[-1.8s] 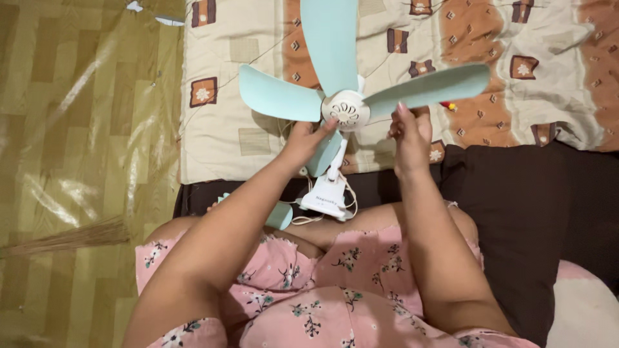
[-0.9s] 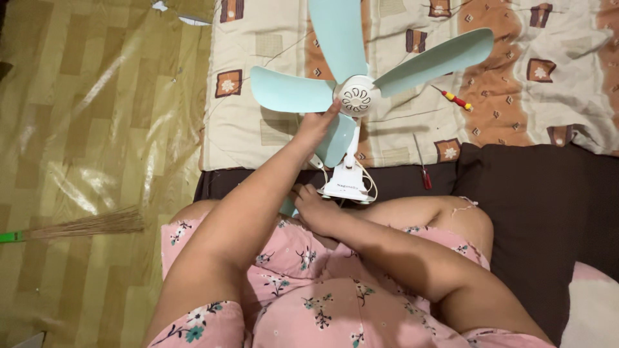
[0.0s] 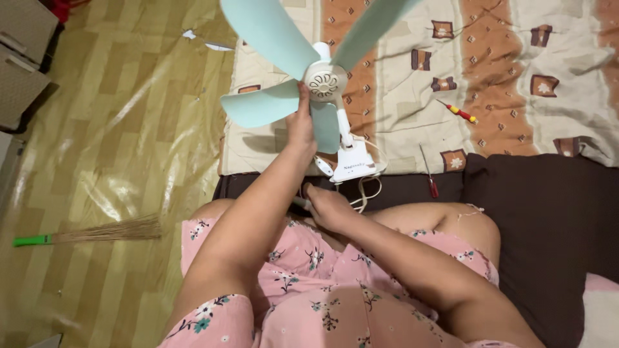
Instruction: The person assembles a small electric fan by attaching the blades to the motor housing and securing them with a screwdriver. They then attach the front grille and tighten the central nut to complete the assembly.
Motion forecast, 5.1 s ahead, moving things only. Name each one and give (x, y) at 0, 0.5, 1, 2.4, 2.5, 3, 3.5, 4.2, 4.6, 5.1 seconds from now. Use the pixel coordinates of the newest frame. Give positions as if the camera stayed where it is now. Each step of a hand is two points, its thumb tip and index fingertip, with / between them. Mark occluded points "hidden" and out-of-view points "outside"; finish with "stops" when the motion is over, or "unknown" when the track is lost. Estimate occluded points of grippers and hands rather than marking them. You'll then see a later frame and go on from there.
white clip fan with mint blades: (325, 85) (315, 60) (348, 94) (349, 109) (350, 109) (351, 116) (350, 107) (356, 108) (361, 113) (361, 113)
mint fan blade: (301, 202) (434, 189) (380, 170) (419, 135) (417, 138) (454, 147) (475, 119) (459, 82) (464, 97) (444, 107)
left hand: (303, 86)/(309, 85) (287, 66)/(314, 73) (338, 99)/(339, 97) (340, 126)/(352, 130) (343, 126)/(354, 127) (327, 116)/(353, 117) (336, 106)/(348, 103) (345, 109)/(355, 103) (352, 115)/(360, 106) (353, 117)/(360, 107)
right hand: (307, 207)/(307, 193) (449, 171)/(438, 165) (358, 147)/(355, 131) (441, 149)/(401, 130) (424, 158)/(408, 124) (482, 157)/(459, 143) (486, 152)/(482, 113) (466, 100)/(485, 23) (470, 97)/(503, 53) (444, 115)/(476, 64)

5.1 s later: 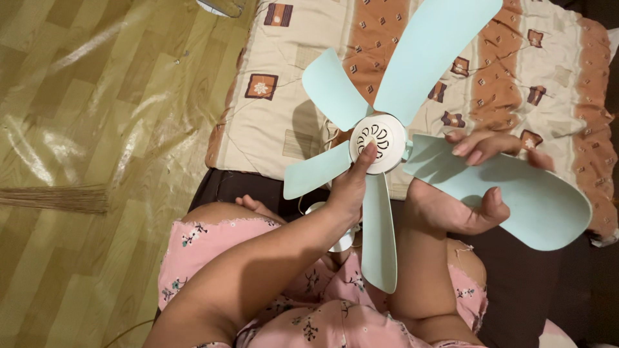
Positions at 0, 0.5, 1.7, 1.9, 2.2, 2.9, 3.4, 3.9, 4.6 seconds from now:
white clip fan with mint blades: (377, 143) (373, 142) (345, 120) (346, 121) (350, 123) (360, 96) (373, 113) (391, 107) (401, 118)
mint fan blade: (503, 186) (490, 184) (407, 112) (409, 110) (408, 112) (303, 22) (339, 34) (349, 27) (337, 23)
left hand: (372, 147)/(373, 134) (369, 147)/(365, 129) (319, 116)/(342, 116) (321, 120)/(348, 125) (338, 151)/(344, 136) (363, 134)/(351, 117) (377, 155)/(341, 129) (376, 152)/(361, 111) (377, 167)/(368, 119)
right hand: (497, 191)/(540, 151) (494, 187)/(493, 158) (425, 167)/(432, 142) (444, 173)/(446, 161) (442, 179)/(442, 174) (423, 178)/(431, 178) (429, 181)/(429, 179) (426, 180)/(428, 180) (428, 168)/(432, 168)

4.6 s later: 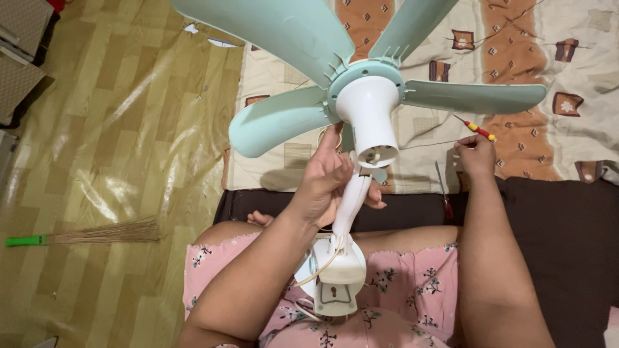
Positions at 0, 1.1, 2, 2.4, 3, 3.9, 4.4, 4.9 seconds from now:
white clip fan with mint blades: (368, 106) (358, 106) (378, 119) (390, 125) (395, 139) (406, 146) (412, 148) (411, 151)
mint fan blade: (276, 31) (306, 42) (353, 40) (395, 36) (475, 41) (518, 50) (525, 54) (525, 60)
left hand: (342, 163)/(344, 113) (353, 146)/(336, 116) (374, 165)/(347, 123) (385, 170)/(351, 126) (401, 180)/(364, 132) (410, 187)/(382, 136) (412, 190)/(382, 140) (414, 194)/(385, 129)
right hand: (456, 145)/(461, 144) (455, 143)/(459, 140) (489, 130)/(494, 121) (447, 134)/(456, 116) (406, 130)/(404, 119) (416, 131)/(424, 124) (424, 135)/(430, 127) (425, 134)/(431, 126)

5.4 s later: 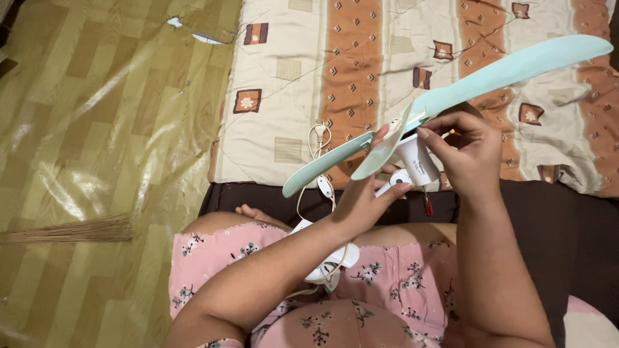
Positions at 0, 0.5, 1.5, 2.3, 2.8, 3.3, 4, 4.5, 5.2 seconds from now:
white clip fan with mint blades: (408, 149) (403, 145) (327, 125) (343, 131) (334, 134) (327, 133) (332, 131) (343, 147) (335, 149)
left hand: (409, 188)/(385, 127) (408, 188)/(387, 128) (357, 139)/(361, 133) (351, 168)/(355, 167) (325, 141)/(324, 127) (321, 118)/(329, 136) (316, 120)/(334, 142) (333, 131)/(344, 170) (329, 130)/(345, 168)
right hand: (421, 132)/(427, 127) (429, 136)/(433, 124) (319, 125)/(318, 118) (337, 124)/(337, 119) (328, 130)/(328, 125) (337, 137)/(338, 127) (348, 152)/(354, 149) (345, 167)/(344, 160) (340, 165)/(342, 159)

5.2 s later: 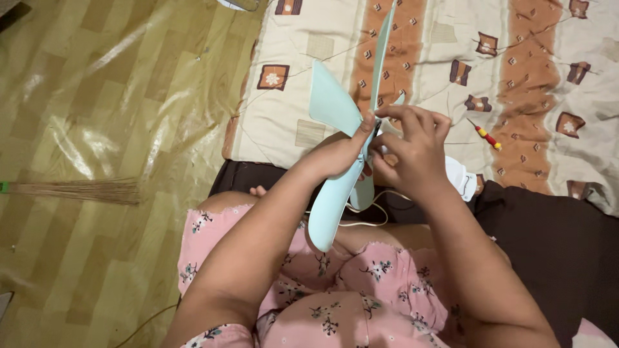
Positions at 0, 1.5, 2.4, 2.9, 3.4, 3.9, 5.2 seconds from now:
white clip fan with mint blades: (369, 137) (359, 127) (381, 140) (378, 136) (381, 136) stops
left hand: (370, 115)/(374, 158) (344, 109)/(358, 125) (370, 123)/(376, 150) (367, 120)/(375, 145) (370, 122)/(377, 144) stops
right hand: (374, 154)/(378, 149) (432, 217)/(444, 207) (523, 194)/(527, 181) (422, 186)/(430, 178) (414, 182)/(425, 174) stops

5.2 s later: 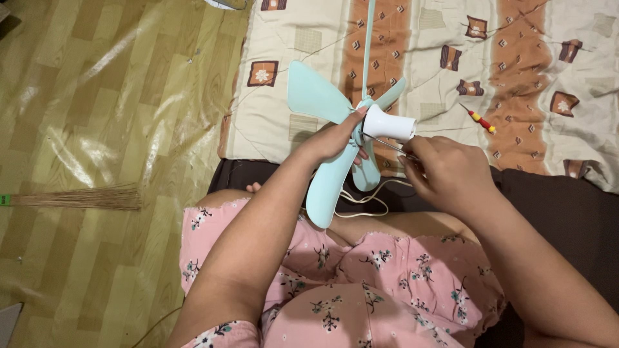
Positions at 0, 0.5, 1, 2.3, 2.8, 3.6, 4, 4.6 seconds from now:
white clip fan with mint blades: (374, 123) (375, 123) (374, 123) (388, 134) stops
red-handled screwdriver: (399, 151) (398, 152) (396, 150) (426, 156) (412, 158) (427, 161) (416, 158) (415, 156)
left hand: (362, 108)/(371, 132) (364, 109)/(370, 135) (364, 111)/(369, 131) (378, 126)/(380, 141) (378, 124)/(379, 140) (385, 126)/(382, 153) stops
right hand: (404, 160)/(411, 151) (402, 160)/(408, 150) (407, 166)/(410, 146) (424, 156)/(427, 156) (425, 168)/(428, 159) (424, 163)/(430, 160) (436, 169)/(438, 161) (432, 167)/(435, 157)

